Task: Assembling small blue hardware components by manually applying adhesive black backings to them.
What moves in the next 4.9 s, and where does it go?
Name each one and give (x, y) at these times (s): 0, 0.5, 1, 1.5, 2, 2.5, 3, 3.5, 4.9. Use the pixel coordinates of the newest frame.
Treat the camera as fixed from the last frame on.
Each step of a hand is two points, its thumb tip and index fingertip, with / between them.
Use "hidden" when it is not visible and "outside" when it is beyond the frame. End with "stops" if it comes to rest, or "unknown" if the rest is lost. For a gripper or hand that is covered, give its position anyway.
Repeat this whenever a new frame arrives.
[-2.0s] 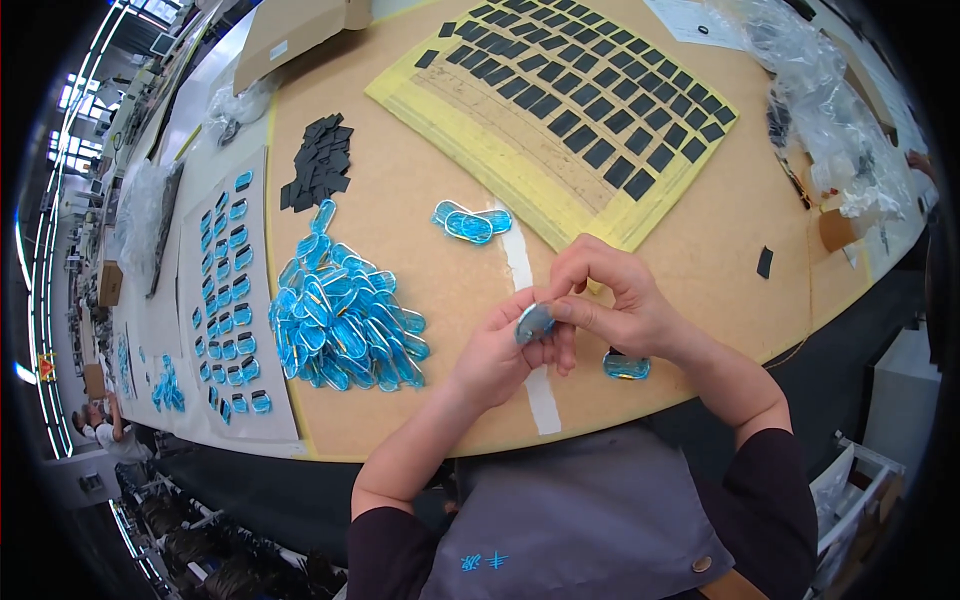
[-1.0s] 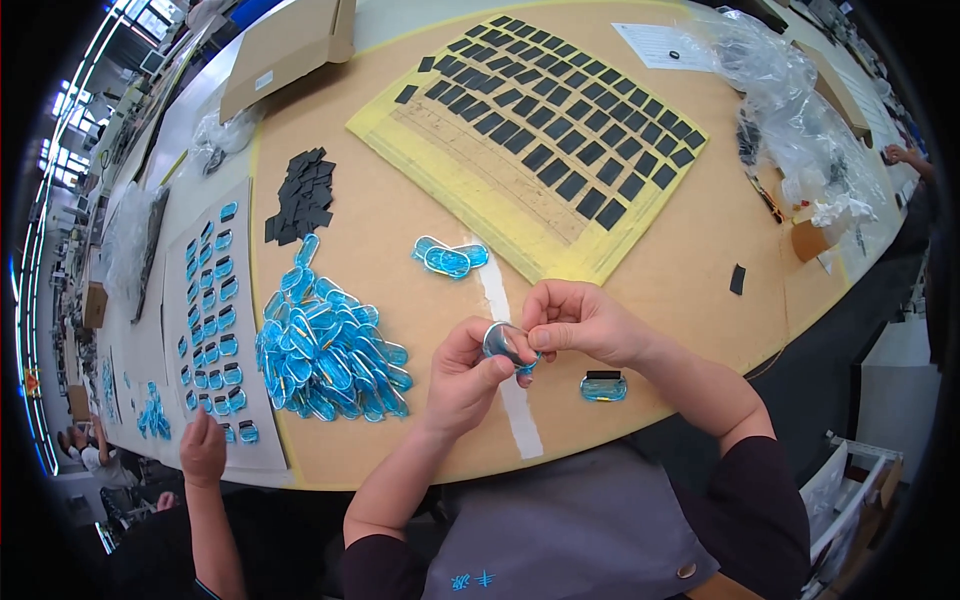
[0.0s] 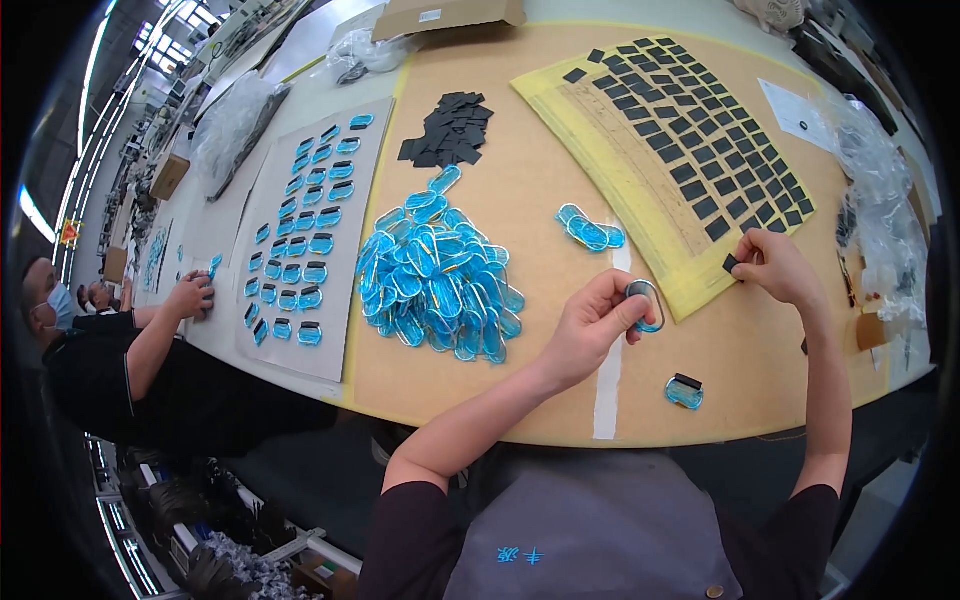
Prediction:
blue oval metal buckle: (643, 306) (622, 302) (623, 304) (631, 315) (629, 317) (631, 320) (636, 326) (639, 348) (638, 327)
black rectangular adhesive backing: (734, 264) (686, 308) (643, 284) (651, 308) (647, 310) (645, 310) (642, 312) (649, 337) (652, 316)
left hand: (642, 301)/(644, 301) (614, 303)/(624, 291) (621, 299)/(626, 296) (631, 311)/(645, 271) (627, 314)/(644, 268) (628, 317)/(644, 273) (630, 320)/(642, 279) (621, 353)/(631, 340) (627, 335)/(628, 318)
right hand: (744, 274)/(748, 264) (695, 316)/(695, 326) (649, 290)/(654, 287) (653, 313)/(656, 312) (651, 317)/(652, 316) (652, 319)/(650, 320) (648, 321)/(646, 322) (645, 349)/(645, 346) (646, 341)/(651, 329)

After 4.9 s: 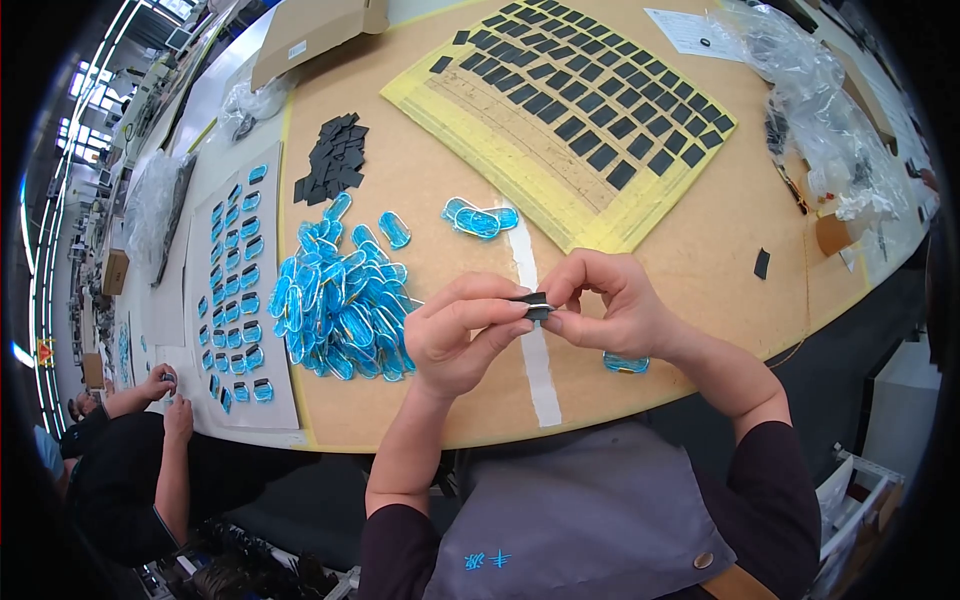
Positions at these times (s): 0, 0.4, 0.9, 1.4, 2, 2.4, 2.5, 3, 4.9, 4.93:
left hand: (528, 323)/(519, 307) (532, 325)/(521, 312) (531, 320)/(525, 301) (524, 317)/(509, 300) (522, 308)/(507, 299) (516, 300)/(501, 295) (515, 300)/(501, 295) (517, 304)/(501, 297) (530, 319)/(515, 308) (532, 319)/(516, 306)
right hand: (552, 323)/(554, 310) (553, 323)/(555, 314) (546, 319)/(547, 306) (554, 308)/(554, 292) (553, 295)/(547, 284) (554, 294)/(545, 283) (554, 294)/(545, 284) (553, 295)/(548, 285) (552, 317)/(552, 302) (554, 317)/(553, 301)

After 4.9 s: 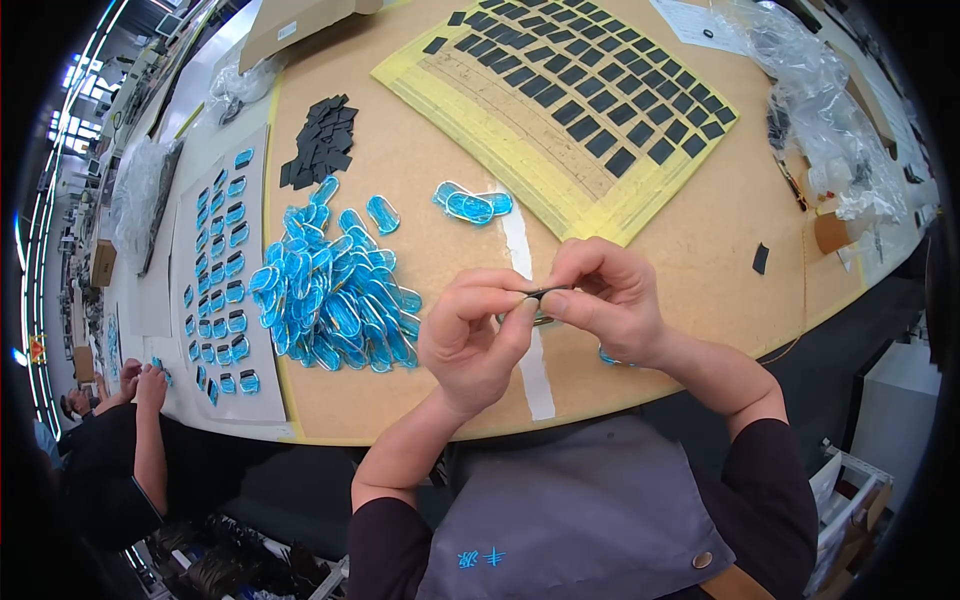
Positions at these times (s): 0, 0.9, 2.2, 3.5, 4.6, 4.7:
blue oval metal buckle: (535, 309) (543, 301) (542, 305) (544, 307) (534, 314) (530, 289)
black rectangular adhesive backing: (543, 292) (552, 285) (554, 290) (554, 289) (537, 297) (531, 268)
left hand: (528, 311)/(512, 298) (527, 304)/(518, 289) (531, 301)/(512, 271) (528, 303)/(527, 288) (523, 306)/(520, 289) (524, 287)/(522, 271)
right hand: (551, 310)/(550, 293) (552, 301)/(549, 280) (558, 303)/(558, 287) (553, 301)/(555, 288) (552, 307)/(550, 297) (559, 279)/(556, 276)

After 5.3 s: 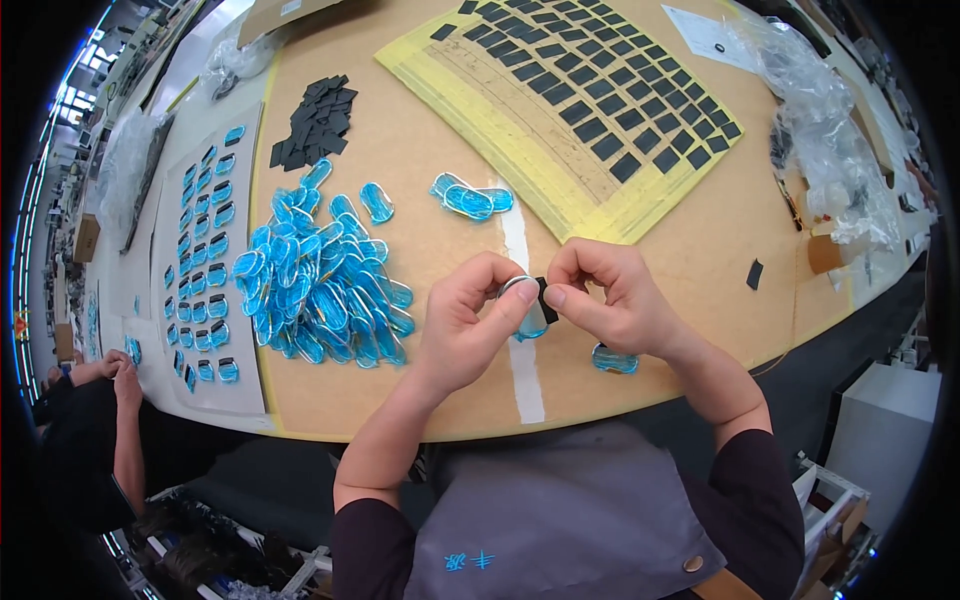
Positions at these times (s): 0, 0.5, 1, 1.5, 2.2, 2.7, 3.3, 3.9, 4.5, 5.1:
blue oval metal buckle: (523, 309) (520, 327) (528, 353) (518, 333) (512, 309) (524, 289) (528, 292) (525, 305) (522, 343) (526, 334)
black rectangular adhesive backing: (546, 300) (544, 329) (552, 356) (540, 325) (536, 300) (548, 284) (554, 291) (550, 296) (547, 330) (551, 333)
left hand: (528, 289)/(527, 294) (528, 300)/(529, 320) (542, 311)/(542, 347) (522, 296)/(513, 332) (516, 281)/(527, 312) (534, 312)/(543, 326) (537, 311)/(539, 333) (537, 313)/(547, 327) (528, 320)/(535, 344) (530, 306)/(535, 341)
right hand: (553, 296)/(559, 297) (549, 319)/(567, 329) (564, 328)/(578, 350) (543, 340)/(573, 348) (542, 330)/(563, 346) (560, 313)/(576, 331) (559, 315)/(572, 329) (555, 322)/(536, 327) (552, 358)/(529, 368) (556, 339)/(555, 355)

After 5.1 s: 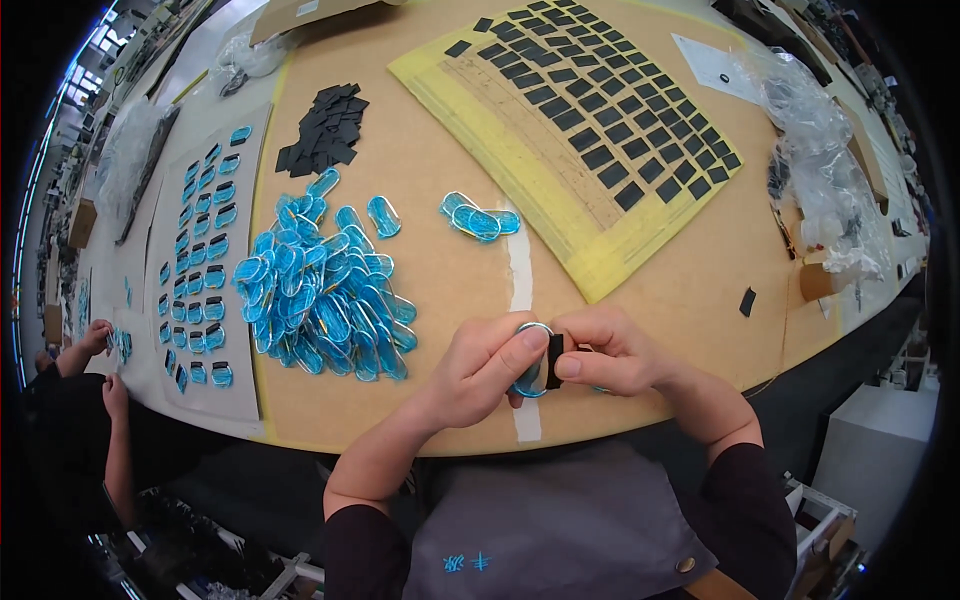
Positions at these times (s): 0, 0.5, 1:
blue oval metal buckle: (531, 360) (538, 381) (540, 376)
black rectangular adhesive backing: (555, 360) (560, 387) (555, 390)
left hand: (537, 333)/(538, 367) (548, 353)/(539, 382) (551, 367)/(547, 364)
right hand: (560, 366)/(557, 380) (566, 368)/(583, 386) (562, 382)/(575, 377)

